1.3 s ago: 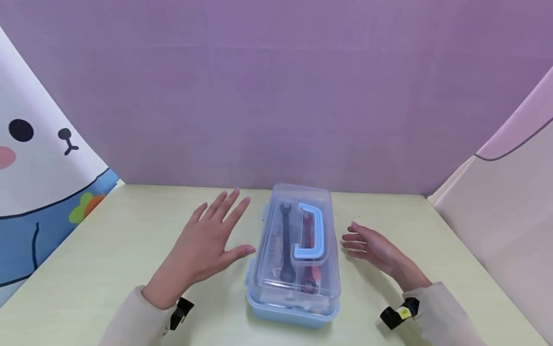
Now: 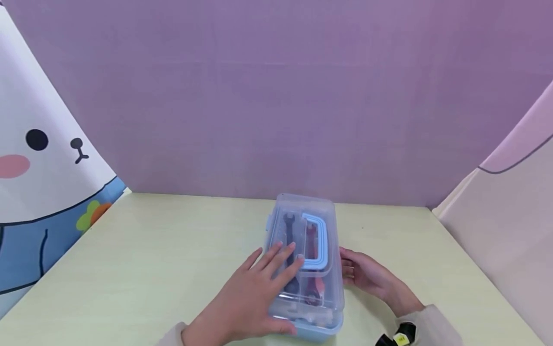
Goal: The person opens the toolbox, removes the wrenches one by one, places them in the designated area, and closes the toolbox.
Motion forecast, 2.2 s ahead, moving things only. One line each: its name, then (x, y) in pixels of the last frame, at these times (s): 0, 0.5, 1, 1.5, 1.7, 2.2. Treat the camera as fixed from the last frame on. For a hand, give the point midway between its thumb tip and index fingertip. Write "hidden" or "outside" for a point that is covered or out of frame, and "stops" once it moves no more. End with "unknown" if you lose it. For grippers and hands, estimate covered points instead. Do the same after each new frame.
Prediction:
left hand: (300, 294) (297, 295) (297, 294) (310, 301) (323, 308) (325, 303)

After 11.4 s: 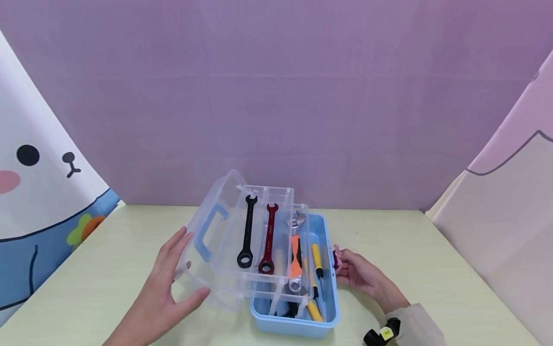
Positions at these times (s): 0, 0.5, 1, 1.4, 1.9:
blue toolbox with clear hinged lid: (292, 271) (294, 271) (298, 272) (304, 273) (305, 273)
left hand: (202, 260) (197, 267) (197, 270) (193, 281) (195, 281)
right hand: (332, 259) (335, 259) (337, 258) (343, 259) (345, 259)

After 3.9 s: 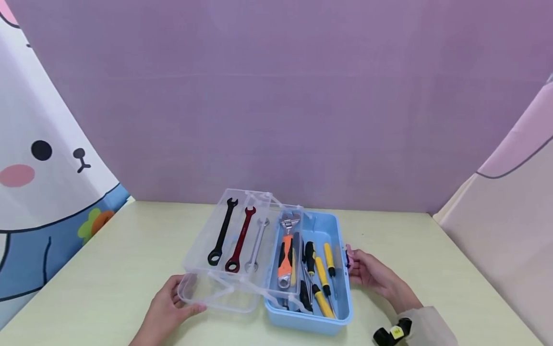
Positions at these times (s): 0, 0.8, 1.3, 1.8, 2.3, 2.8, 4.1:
right hand: (346, 257) (346, 254) (334, 222) (305, 216) (283, 224) (278, 226) (273, 238)

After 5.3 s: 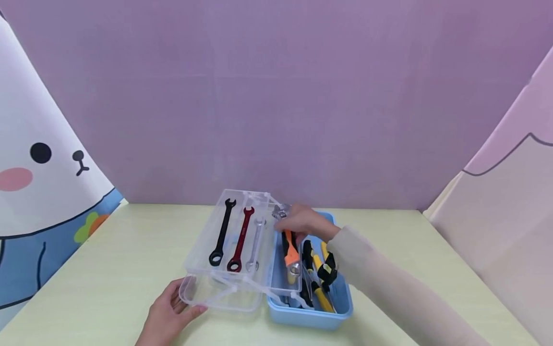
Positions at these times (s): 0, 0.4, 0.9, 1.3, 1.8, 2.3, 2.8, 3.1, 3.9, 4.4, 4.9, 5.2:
orange-handled adjustable wrench: (289, 242) (305, 238) (328, 243) (340, 253) (352, 256) (357, 264) (362, 271) (367, 274) stops
right hand: (281, 232) (294, 225) (319, 233) (332, 244) (344, 249) (347, 256) (354, 261) (360, 267) (365, 267) (364, 267) (364, 262) (356, 253)

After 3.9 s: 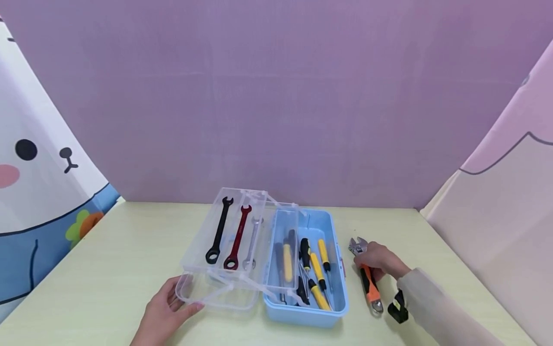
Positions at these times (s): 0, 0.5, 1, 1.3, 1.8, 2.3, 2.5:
right hand: (362, 265) (361, 265) (361, 261) (353, 252) (333, 232) (309, 217) (300, 217)

